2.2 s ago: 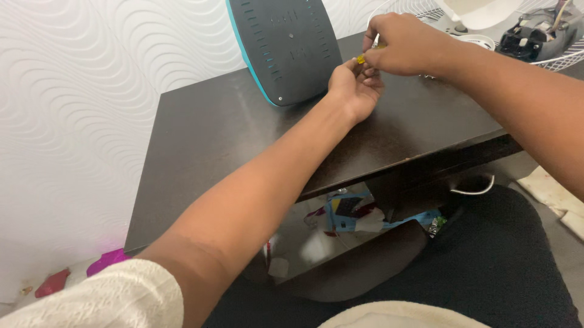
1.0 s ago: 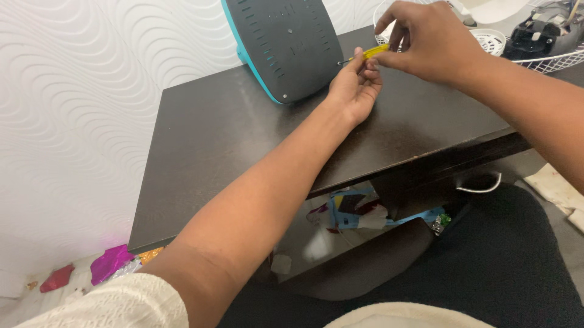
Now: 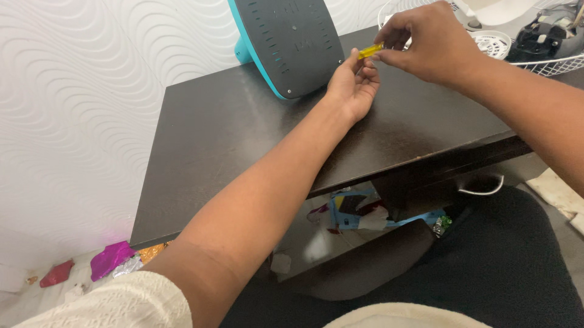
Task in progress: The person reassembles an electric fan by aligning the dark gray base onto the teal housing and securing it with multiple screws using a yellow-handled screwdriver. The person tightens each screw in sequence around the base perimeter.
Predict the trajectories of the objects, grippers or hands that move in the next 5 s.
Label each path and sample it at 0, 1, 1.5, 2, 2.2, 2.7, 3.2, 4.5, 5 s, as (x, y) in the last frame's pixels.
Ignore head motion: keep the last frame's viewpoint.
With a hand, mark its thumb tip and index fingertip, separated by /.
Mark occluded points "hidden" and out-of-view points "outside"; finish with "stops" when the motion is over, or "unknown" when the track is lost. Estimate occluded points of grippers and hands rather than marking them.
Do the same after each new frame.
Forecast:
dark gray and teal fan base: (287, 39) (287, 39) (287, 39) (291, 37) (294, 38) (297, 40) stops
yellow-handled screwdriver: (367, 52) (364, 49) (358, 48) (358, 50) (358, 55) (368, 49) (363, 59) (357, 65) (361, 67)
small silver screw: hidden hidden (333, 59) (337, 58) (340, 62) (344, 66) (345, 67) (342, 71) (343, 71)
left hand: (355, 50)/(365, 58) (352, 52)/(361, 59) outside (270, 17)/(271, 28) (269, 17)/(272, 29) (271, 19)/(275, 34) stops
right hand: (378, 54)/(385, 45) (377, 41)/(396, 38) (365, 50)/(372, 36) (355, 48)/(362, 45) (360, 46)/(372, 56) (362, 60)/(374, 49) (365, 57)/(380, 50) (356, 59)/(364, 71) (361, 57)/(363, 73)

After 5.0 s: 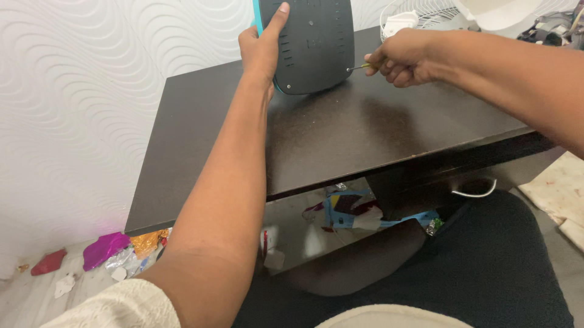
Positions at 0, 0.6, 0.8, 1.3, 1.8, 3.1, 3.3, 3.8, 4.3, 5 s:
yellow-handled screwdriver: (367, 66) (371, 65) (377, 58) (377, 48) (377, 47) (363, 56) (347, 69) (348, 84) (348, 87) (342, 69)
small silver screw: (349, 69) (350, 63) (353, 60) (356, 54) (357, 53) (352, 54) (354, 53) (358, 49) (358, 49) hidden
small silver screw: (288, 87) (288, 87) (288, 87) (288, 87) (288, 87) (288, 87) (288, 87) (288, 87) (315, 80) (314, 79)
left hand: (284, 10)/(285, 27) (278, 9)/(281, 25) (289, 17)/(281, 30) (312, 44)/(301, 39) (311, 46)/(299, 38) (308, 49)/(300, 41) (315, 50)/(306, 41) (315, 51)/(308, 43) (313, 52)/(304, 46) (314, 50)/(302, 45)
right hand: (368, 56)/(369, 72) (369, 62)/(375, 65) (369, 62)/(372, 53) (372, 57)/(376, 47) (373, 55)/(374, 47) (364, 54)/(370, 64) (340, 72)/(342, 63) (337, 84)/(338, 80) (332, 85)/(335, 83) (336, 74)/(335, 69)

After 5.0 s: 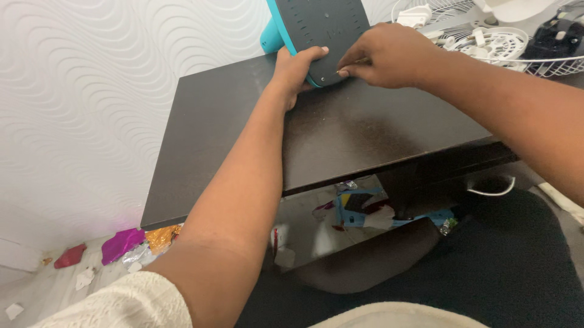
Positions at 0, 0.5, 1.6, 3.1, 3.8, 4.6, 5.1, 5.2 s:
dark gray and teal fan base: (318, 31) (316, 32) (314, 32) (319, 45) (315, 34) (312, 40) stops
yellow-handled screwdriver: (351, 67) (333, 76) (327, 78) (397, 59) (381, 66) (372, 64) (466, 7) (465, 13)
small silver screw: hidden hidden hidden (366, 57) (363, 64) stops
small silver screw: (322, 78) (320, 79) (317, 80) (305, 85) stops
left hand: (323, 49)/(311, 43) (321, 50)/(315, 44) (318, 49)/(313, 46) (311, 46)/(304, 45) (307, 66)/(308, 50) (299, 67)/(308, 56) (286, 32)/(289, 38) (276, 25)/(277, 30)
right hand: (345, 72)/(344, 67) (339, 76)/(340, 72) (335, 82)/(348, 75) (392, 64)/(390, 58) (384, 73)/(386, 64) (373, 63)/(378, 59) (451, 25)/(460, 20) (457, 34)/(458, 29)

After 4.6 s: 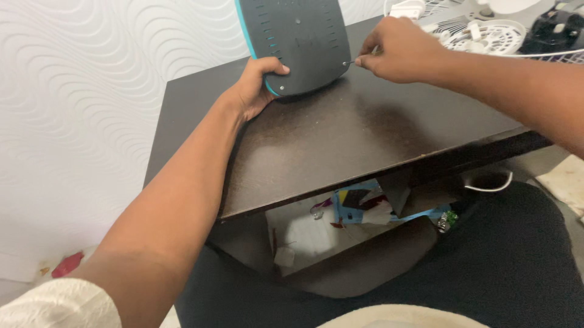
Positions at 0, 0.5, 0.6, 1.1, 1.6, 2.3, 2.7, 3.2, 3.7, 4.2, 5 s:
dark gray and teal fan base: (295, 39) (298, 29) (297, 29) (292, 27) (287, 29) (288, 31) (289, 35) (271, 49) (270, 59) (281, 58) (283, 74)
yellow-handled screwdriver: (360, 61) outside (456, 3) (429, 25) (427, 29) (449, 2) outside (374, 34) (353, 42) (367, 42) (366, 45)
small silver screw: (344, 64) (246, 99) stops
left hand: (282, 68)/(292, 55) (267, 32)/(273, 37) (255, 26)/(260, 30) (272, 36)/(265, 35) (285, 58)/(269, 44) (286, 66)/(270, 44) (253, 40)/(234, 10) (230, 11)/outside (245, 25)/(227, 22) (261, 65)/(245, 50) (265, 79)/(255, 54)
right hand: (359, 60)/(365, 55) (441, 16)/(451, 10) (448, 26)/(449, 20) (432, 45)/(431, 34) (428, 43)/(431, 31) (434, 29)/(441, 24) (416, 22)/(421, 17) (351, 55)/(354, 54) (332, 62)/(334, 58) (345, 60)/(346, 57) (344, 63)/(346, 59)

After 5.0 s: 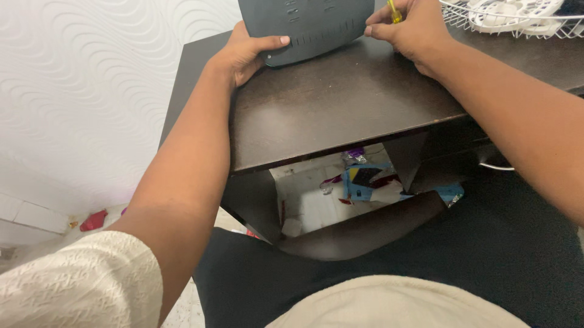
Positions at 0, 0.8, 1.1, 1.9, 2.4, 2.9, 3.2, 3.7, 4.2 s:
dark gray and teal fan base: (308, 25) (310, 23) (309, 21) (314, 14) outside stops
yellow-handled screwdriver: (394, 12) (394, 11) (396, 10) (396, 8) (392, 3) (392, 0) outside outside (402, 25)
left hand: (285, 44)/(276, 18) (286, 39)/(278, 15) (287, 40)/(277, 13) outside (365, 55)/(358, 47) outside (351, 42)/(357, 17) (366, 37)/(364, 15) (360, 38)/outside
right hand: (368, 31)/(371, 27) (369, 32)/(373, 29) (368, 33)/(375, 25) (367, 30)/(377, 17) (375, 20)/outside (375, 16)/outside (381, 9)/outside (378, 14)/outside (402, 16)/(395, 9)

